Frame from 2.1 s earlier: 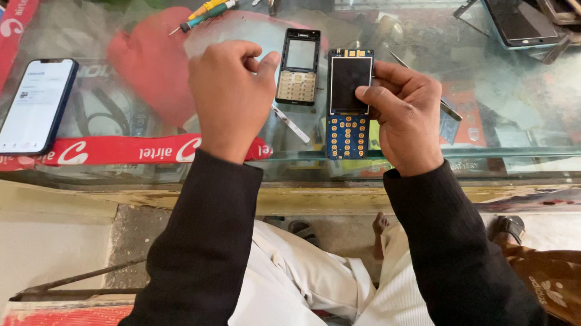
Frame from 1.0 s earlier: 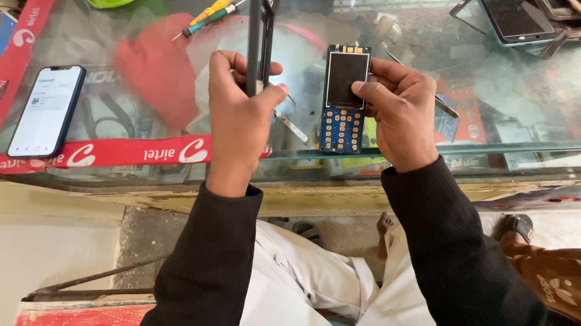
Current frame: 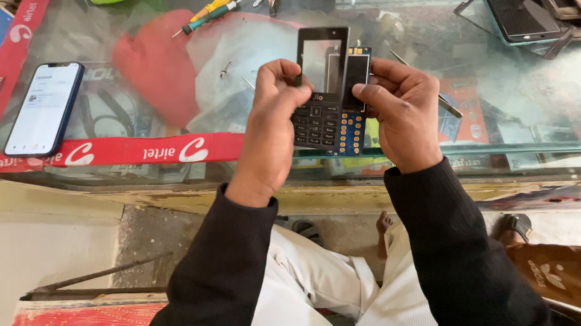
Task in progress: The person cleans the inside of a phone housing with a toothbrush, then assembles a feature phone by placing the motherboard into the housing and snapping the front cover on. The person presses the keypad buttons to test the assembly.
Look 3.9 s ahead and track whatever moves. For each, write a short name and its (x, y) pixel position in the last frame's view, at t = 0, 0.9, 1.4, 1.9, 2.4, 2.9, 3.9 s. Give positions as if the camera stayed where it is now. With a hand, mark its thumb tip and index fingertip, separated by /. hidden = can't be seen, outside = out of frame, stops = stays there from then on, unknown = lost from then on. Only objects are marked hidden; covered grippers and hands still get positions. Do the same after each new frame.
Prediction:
black phone front cover with keypad: (320, 91) (329, 101) (327, 97) (327, 97) stops
left hand: (303, 92)/(295, 72) (322, 113)/(313, 65) (321, 109)/(313, 61) (321, 106)/(312, 62) (321, 106)/(310, 58) (323, 104)/(307, 58) (321, 101)/(310, 67)
right hand: (362, 88)/(357, 61) (356, 89)/(366, 48) (354, 85)/(362, 61) (356, 83)/(358, 62) (358, 84)/(359, 61) (358, 82)/(358, 59) (350, 95)/(362, 49)

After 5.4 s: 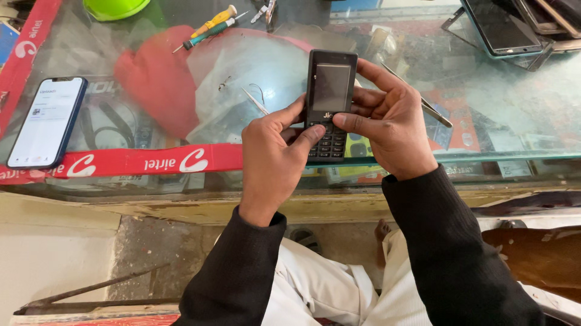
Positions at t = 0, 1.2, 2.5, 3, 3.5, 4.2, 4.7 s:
black phone front cover with keypad: (330, 109) (330, 106) (327, 82) (347, 66) (338, 75) (319, 78) (319, 77)
phone body with blue motherboard and screen: hidden (328, 114) (314, 115) (314, 115) (306, 112) stops
left hand: (320, 127)/(311, 89) (313, 117)/(286, 75) (292, 126)/(288, 85) (295, 123)/(299, 96) (285, 117)/(281, 91) stops
right hand: (340, 121)/(351, 58) (323, 144)/(327, 86) (328, 123)/(330, 67) (337, 104)/(350, 59) (333, 113)/(341, 69) (317, 107)/(322, 67) (318, 105)/(324, 67)

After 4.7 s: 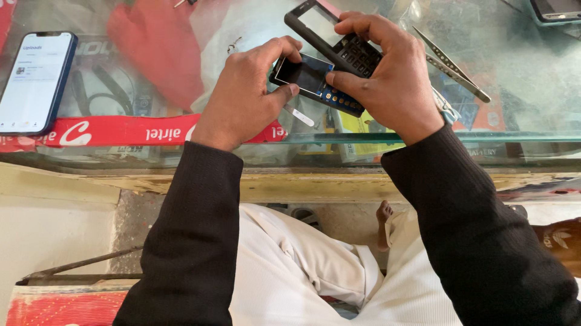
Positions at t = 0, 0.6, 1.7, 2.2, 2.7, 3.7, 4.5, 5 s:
black phone front cover with keypad: (338, 43) (417, 18) (356, 43) (352, 41) (351, 41) (354, 42) (370, 44) (369, 45)
left hand: (295, 88)/(292, 60) (293, 85)/(288, 58) (294, 82)/(288, 60) (275, 73)/(289, 56) (266, 66)/(284, 57) (268, 62)/(286, 53) (268, 65)/(290, 49) (280, 65)/(290, 54)
right hand: (335, 76)/(345, 31) (417, 25)/outside (354, 82)/(364, 35) (352, 82)/(364, 35) (351, 82)/(363, 34) (354, 81)/(363, 36) (365, 85)/(371, 34) (366, 86)/(372, 36)

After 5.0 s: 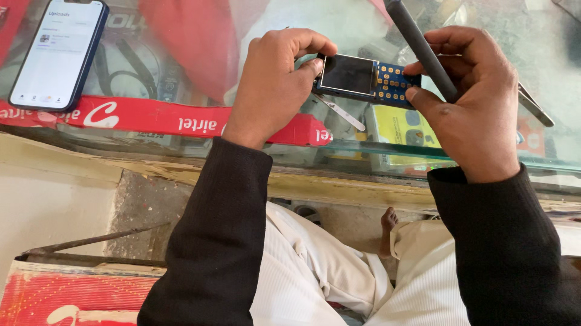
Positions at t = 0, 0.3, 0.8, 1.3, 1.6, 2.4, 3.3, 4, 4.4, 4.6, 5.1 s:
black phone front cover with keypad: (422, 50) (421, 51) (419, 48) (415, 49) (410, 60) (445, 61) (436, 67) (432, 66) (421, 71) (416, 74) (411, 77)
tiny earpiece speaker: (319, 68) (319, 68) (317, 67) (314, 70) (313, 70) (309, 69) (310, 70) (320, 62) (328, 55) (333, 52) (349, 53)
left hand: (319, 61)/(332, 50) (317, 62)/(329, 54) (293, 60)/(310, 56) (303, 72)/(314, 65) (304, 72)/(310, 64) (304, 74)/(304, 66) (301, 67)/(297, 65) (291, 38)/(296, 31) (328, 60)/(324, 48) (328, 58)/(328, 33) (349, 69)/(343, 43)
right hand: (410, 94)/(428, 41) (410, 93)/(427, 40) (409, 91)/(426, 40) (407, 92)/(425, 43) (403, 85)/(438, 46) (488, 70)/(425, 62) (479, 78)/(415, 61) (473, 78)/(411, 63) (458, 78)/(403, 68) (453, 79)/(399, 72) (451, 85)/(396, 77)

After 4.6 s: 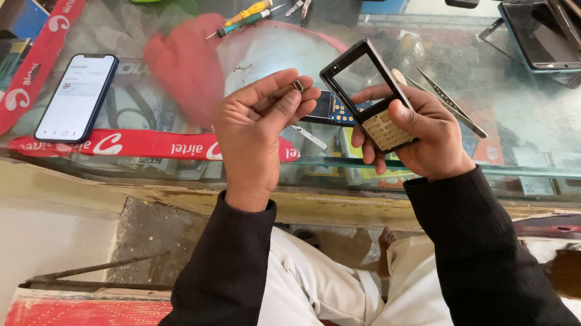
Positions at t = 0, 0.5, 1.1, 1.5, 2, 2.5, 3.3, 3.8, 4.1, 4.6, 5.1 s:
black phone front cover with keypad: (370, 100) (367, 102) (367, 104) (367, 105) (364, 105) (366, 103) (364, 101) (363, 101) (361, 104) (361, 108) (404, 76)
tiny earpiece speaker: (298, 85) (312, 86) (326, 77) (335, 76) hidden hidden hidden hidden hidden hidden hidden
left hand: (295, 90)/(294, 71) (313, 98)/(307, 78) (325, 84)/(318, 80) (329, 78)/(322, 81) (328, 70)/(317, 72) (324, 70)/(319, 65) (325, 68)/(319, 73) (325, 67)/(321, 65) (326, 92)/(319, 87) (329, 73)/(319, 63) (235, 54)/(227, 38)
right hand: (397, 102)/(359, 98) (396, 107)/(357, 102) (389, 111)/(352, 107) (384, 113)/(347, 107) (381, 115)/(344, 108) (382, 114)/(347, 106) (381, 112)/(344, 104) (381, 110)/(344, 104) (381, 116)/(344, 109) (382, 121)/(345, 113) (434, 98)/(392, 77)

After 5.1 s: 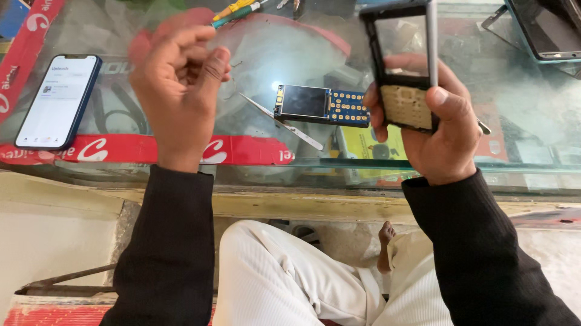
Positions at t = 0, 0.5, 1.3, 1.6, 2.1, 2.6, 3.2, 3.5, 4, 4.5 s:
black phone front cover with keypad: (403, 71) (363, 56) (355, 63) (343, 86) (329, 86) (329, 89) (328, 92) stops
flat silver tweezers: (282, 123) (287, 123) (266, 127) (271, 135) stops
left hand: (224, 51)/(214, 34) (254, 107)/(267, 101) (252, 105)/(248, 86) (288, 124)/(280, 29) (289, 112)/(271, 57) (287, 108)/(272, 62) (287, 110)/(273, 64) (285, 110)/(270, 63) (283, 114)/(281, 74) (282, 114)/(287, 77)
right hand: (435, 94)/(390, 72) (374, 94)/(378, 48) (358, 95)/(365, 54) (345, 118)/(353, 69) (352, 116)/(357, 65) (360, 112)/(368, 69) (361, 116)/(372, 73) (361, 117)/(371, 75) (360, 118)/(368, 79) (361, 120)/(364, 85)

